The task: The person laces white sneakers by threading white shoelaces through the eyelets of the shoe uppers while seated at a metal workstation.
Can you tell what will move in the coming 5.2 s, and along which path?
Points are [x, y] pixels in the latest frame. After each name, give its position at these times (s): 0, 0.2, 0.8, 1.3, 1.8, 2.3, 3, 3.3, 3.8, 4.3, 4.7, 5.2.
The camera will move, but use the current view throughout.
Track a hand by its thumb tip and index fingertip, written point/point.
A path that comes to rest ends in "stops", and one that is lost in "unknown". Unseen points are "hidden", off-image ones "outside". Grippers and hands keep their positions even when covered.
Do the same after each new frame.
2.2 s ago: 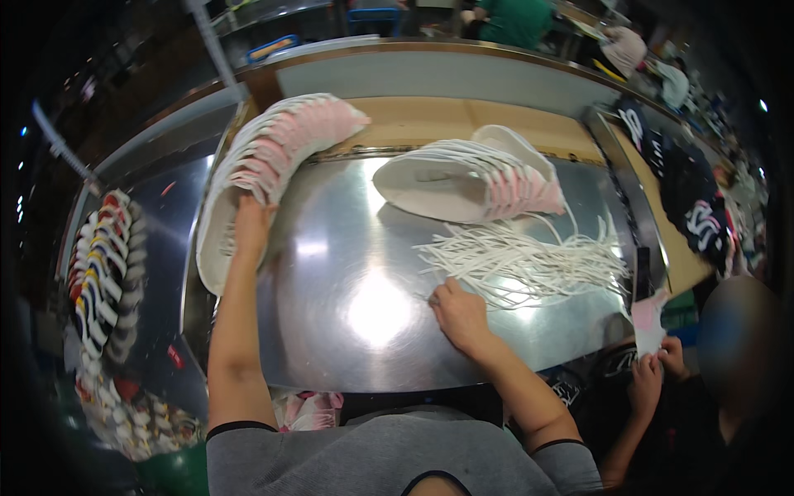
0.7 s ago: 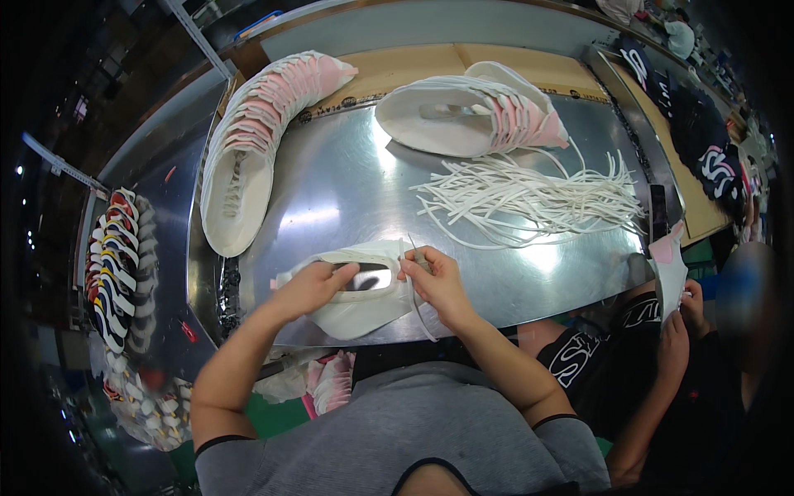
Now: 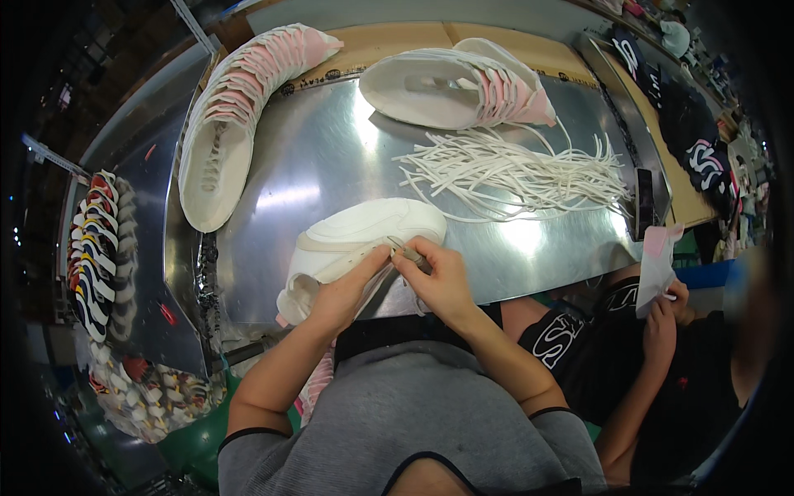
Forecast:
white sneaker upper with pink heel: [360, 248] [358, 252] [360, 275] [357, 259] [361, 255] [364, 268] [364, 239] [372, 217] [373, 246] [377, 243] [371, 243] [379, 245]
white shoelace: [399, 254] [403, 283] [403, 295] [394, 284] [398, 283] [406, 288] [405, 265] [406, 240] [445, 304] [453, 226] [415, 259] [410, 242]
small lacing awl: [408, 253] [412, 257] [408, 259] [406, 261] [419, 260] [442, 249] [471, 234] [431, 285] [462, 327] [504, 202] [427, 225] [428, 268]
left hand: [382, 252]/[387, 240] [380, 254]/[384, 242] [391, 274]/[393, 258] [387, 264]/[386, 249] [391, 260]/[391, 251] [387, 281]/[389, 261] [379, 270]/[375, 256] [380, 249]/[379, 232] [381, 261]/[379, 246] [385, 261]/[385, 250] [401, 256]/[395, 249] [404, 248]/[391, 248]
right hand: [397, 257]/[402, 264] [403, 266]/[406, 254] [400, 265]/[409, 250] [412, 274]/[416, 255] [417, 267]/[423, 251] [438, 284]/[446, 264] [444, 235]/[450, 225] [409, 296]/[416, 300] [438, 335]/[443, 338] [464, 209]/[461, 207] [407, 230]/[412, 228] [424, 269]/[427, 265]

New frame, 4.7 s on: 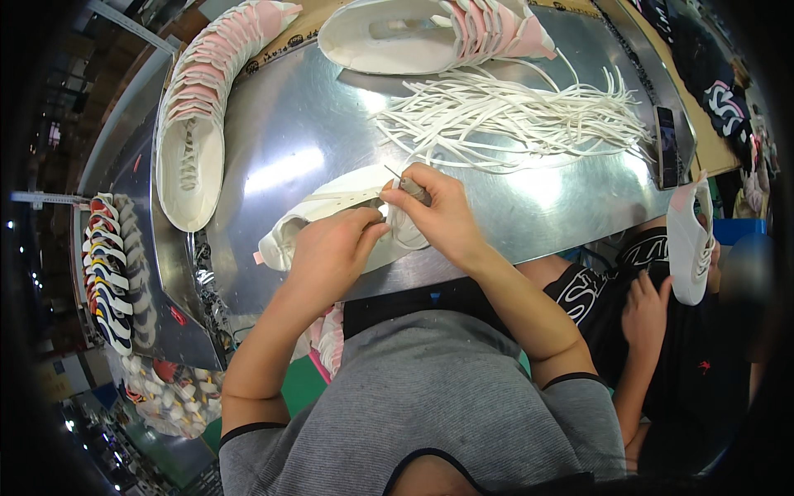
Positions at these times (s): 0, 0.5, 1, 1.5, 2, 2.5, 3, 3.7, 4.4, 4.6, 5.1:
white sneaker upper with pink heel: [347, 217] [361, 216] [366, 224] [353, 223] [358, 210] [360, 215] [359, 222] [381, 235] [368, 229] [369, 227] [378, 225]
white shoelace: [399, 229] [393, 209] [400, 198] [403, 266] [402, 243] [400, 252] [395, 257] [284, 246] [372, 222] [371, 220] [321, 217]
small lacing awl: [409, 187] [418, 236] [436, 220] [453, 204] [470, 188] [465, 203] [463, 218] [493, 208] [430, 214] [446, 209] [452, 201]
left hand: [383, 228]/[377, 219] [388, 216]/[375, 218] [388, 247]/[394, 231] [360, 277]/[378, 264] [366, 242]/[370, 238] [359, 219]/[361, 217] [358, 229]/[356, 228] [144, 279]/[143, 283] [352, 233]/[348, 231] [349, 233]/[346, 232] [257, 217]/[264, 221]
right hand: [385, 198]/[393, 193] [413, 238]/[418, 232] [399, 238]/[406, 228] [437, 216]/[438, 197] [433, 214]/[445, 181] [434, 209]/[447, 194] [424, 231]/[442, 210] [462, 213]/[480, 200] [411, 226]/[433, 212] [429, 214]/[437, 223] [432, 205]/[440, 210]

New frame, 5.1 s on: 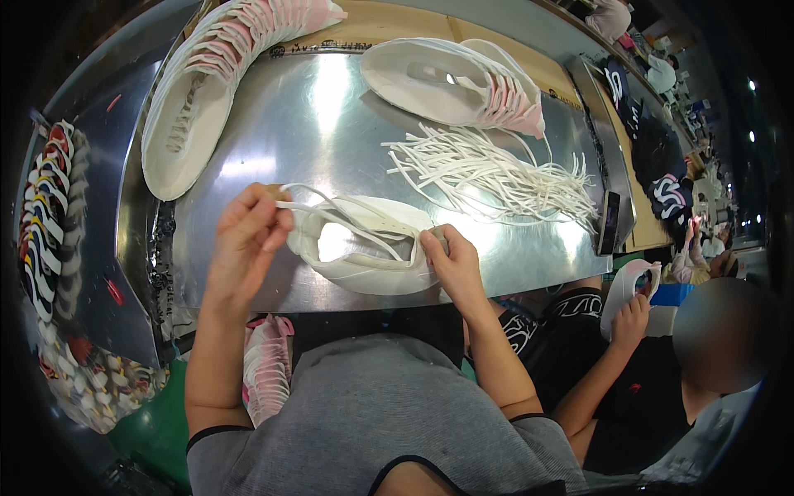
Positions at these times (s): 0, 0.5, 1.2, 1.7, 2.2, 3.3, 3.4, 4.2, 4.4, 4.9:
white sneaker upper with pink heel: [366, 244] [370, 242] [365, 233] [377, 242] [371, 247] [380, 245] [379, 246] [369, 274] [387, 266] [390, 246]
white shoelace: [347, 223] [394, 256] [395, 257] [397, 260] [397, 273] [412, 266] [411, 266] [407, 282] [455, 275] [416, 269]
small lacing awl: [439, 237] [427, 233] hidden hidden hidden hidden hidden [434, 251] [508, 220] [440, 274]
left hand: [279, 204]/[284, 210] [375, 276]/[377, 239] [396, 249]/[392, 194] [377, 262]/[388, 227] [372, 270]/[384, 234] [384, 269]/[389, 244] [383, 270]/[387, 245] [380, 252]/[379, 263] [393, 259]/[390, 268] [394, 253]/[391, 249]
right hand: [423, 237]/[425, 243] [415, 235]/[420, 229] [403, 228]/[411, 225] [405, 253]/[404, 236] [414, 286]/[414, 272] [423, 263]/[404, 242] [421, 263]/[402, 241] [414, 253]/[406, 249] [486, 220]/[480, 204] [421, 276]/[410, 277]

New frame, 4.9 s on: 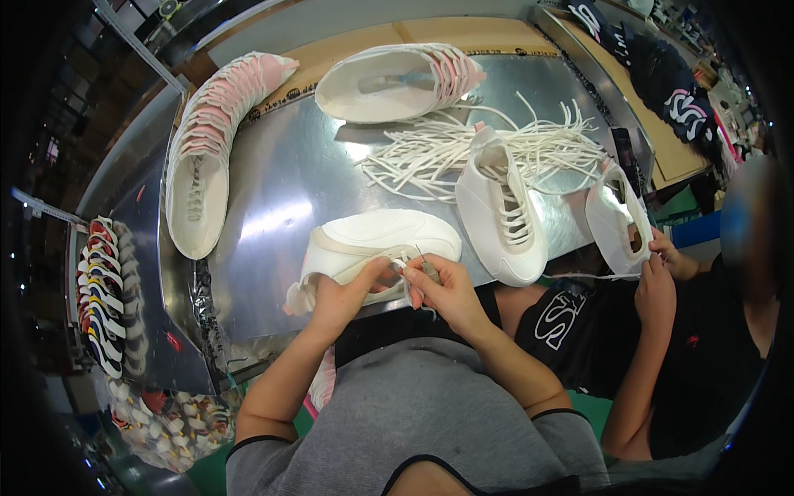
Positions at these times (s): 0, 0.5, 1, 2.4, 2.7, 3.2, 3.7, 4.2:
white sneaker upper with pink heel: [375, 252] [372, 254] [373, 259] [354, 266] [352, 264] [360, 261] [366, 262] [359, 264]
white shoelace: [402, 267] [398, 263] [398, 274] [378, 270] [313, 258] [382, 268] [381, 270] [369, 278]
small lacing awl: [427, 267] [421, 274] [419, 284] [387, 216] [391, 209] hidden hidden hidden
left hand: [377, 257]/[379, 254] [379, 264]/[376, 254] [382, 269]/[374, 254] [345, 301]/[350, 283] [238, 309]/[226, 291] [370, 280]/[357, 272] [378, 297]/[372, 286] [374, 306]/[365, 298]
right hand: [407, 273]/[400, 276] [399, 274]/[397, 282] [399, 285]/[407, 282] [391, 226]/[395, 216] [388, 219]/[393, 207] [400, 290]/[401, 280] [388, 290]/[394, 282] [387, 285]/[381, 273]

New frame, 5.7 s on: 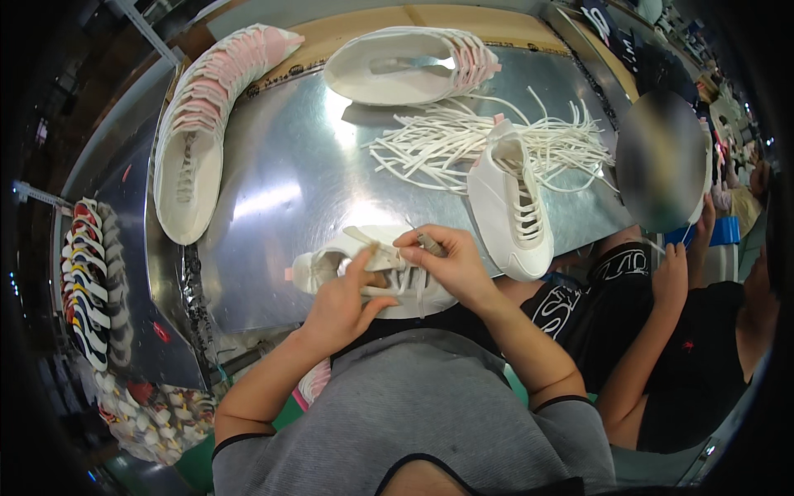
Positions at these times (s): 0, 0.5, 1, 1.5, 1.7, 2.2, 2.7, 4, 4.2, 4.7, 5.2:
white sneaker upper with pink heel: [372, 269] [363, 265] [368, 263] [381, 257] [379, 265] [386, 262] [392, 256] [406, 229] [379, 233] [380, 234] [375, 238]
white shoelace: [407, 273] [391, 268] [399, 268] [382, 270] [403, 269] [403, 266] [408, 263] [430, 242] [410, 246] [414, 258] [402, 233]
small lacing awl: [428, 243] [410, 242] [431, 257] [450, 261] [458, 263] hidden hidden hidden hidden hidden [429, 226]
left hand: [389, 302]/[369, 253] [390, 266]/[372, 244] [388, 270]/[375, 249] [383, 279]/[379, 253] [377, 271]/[369, 246] [386, 263]/[373, 230] [380, 247]/[375, 224] [406, 276]/[412, 265] [387, 270]/[392, 257] [387, 256]/[391, 243] [396, 264]/[386, 245]
right hand: [407, 250]/[401, 243] [393, 257]/[391, 249] [412, 266]/[417, 259] [391, 266]/[396, 258] [430, 274]/[434, 259] [421, 272]/[418, 260] [420, 287]/[413, 273] [425, 269]/[424, 265] [412, 304]/[410, 304] [413, 324]/[408, 314] [404, 229]/[405, 220]

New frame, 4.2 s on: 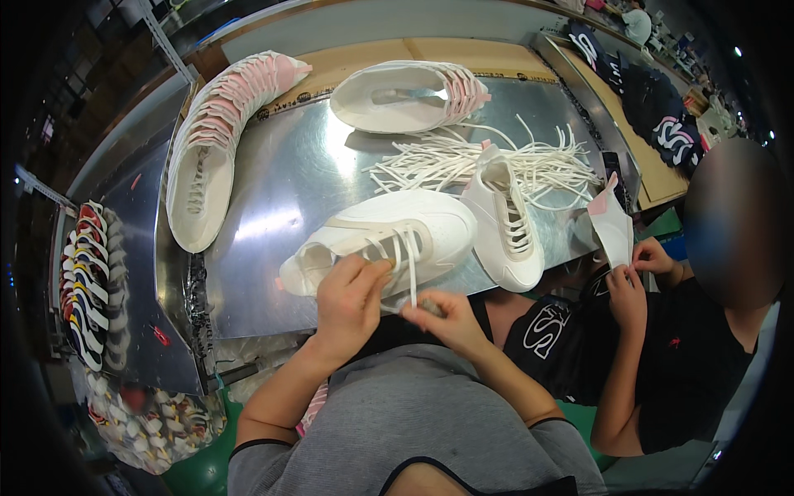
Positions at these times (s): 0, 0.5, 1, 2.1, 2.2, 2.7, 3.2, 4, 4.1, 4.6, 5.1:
white sneaker upper with pink heel: [378, 246] [380, 250] [375, 253] [365, 267] [379, 264] [380, 272] [379, 268] [377, 276] [374, 277] [382, 276] [389, 279]
white shoelace: [407, 260] [410, 271] [399, 249] [378, 268] [395, 265] [377, 285] [394, 291] [404, 281] [404, 279] [413, 273] [431, 269]
small lacing awl: hidden hidden [425, 243] hidden hidden hidden hidden [431, 257] [434, 261] [472, 240] [601, 107]
left hand: [385, 279]/[389, 267] [385, 270]/[389, 257] [394, 277]/[384, 260] [384, 286]/[379, 279] [382, 287]/[377, 281] [374, 296]/[376, 292] [383, 300]/[387, 294] [387, 275]/[373, 247] [384, 270]/[375, 248] [390, 269]/[381, 250] [399, 277]/[387, 249]
right hand: [408, 313]/[406, 314] [408, 332]/[403, 322] [401, 245]/[403, 237] [396, 285]/[405, 279] [409, 292]/[417, 284] [390, 289]/[386, 275] [394, 274]/[390, 263] [410, 268]/[408, 261] [419, 277]/[416, 270] [440, 251]/[439, 239] [573, 102]/[576, 90]

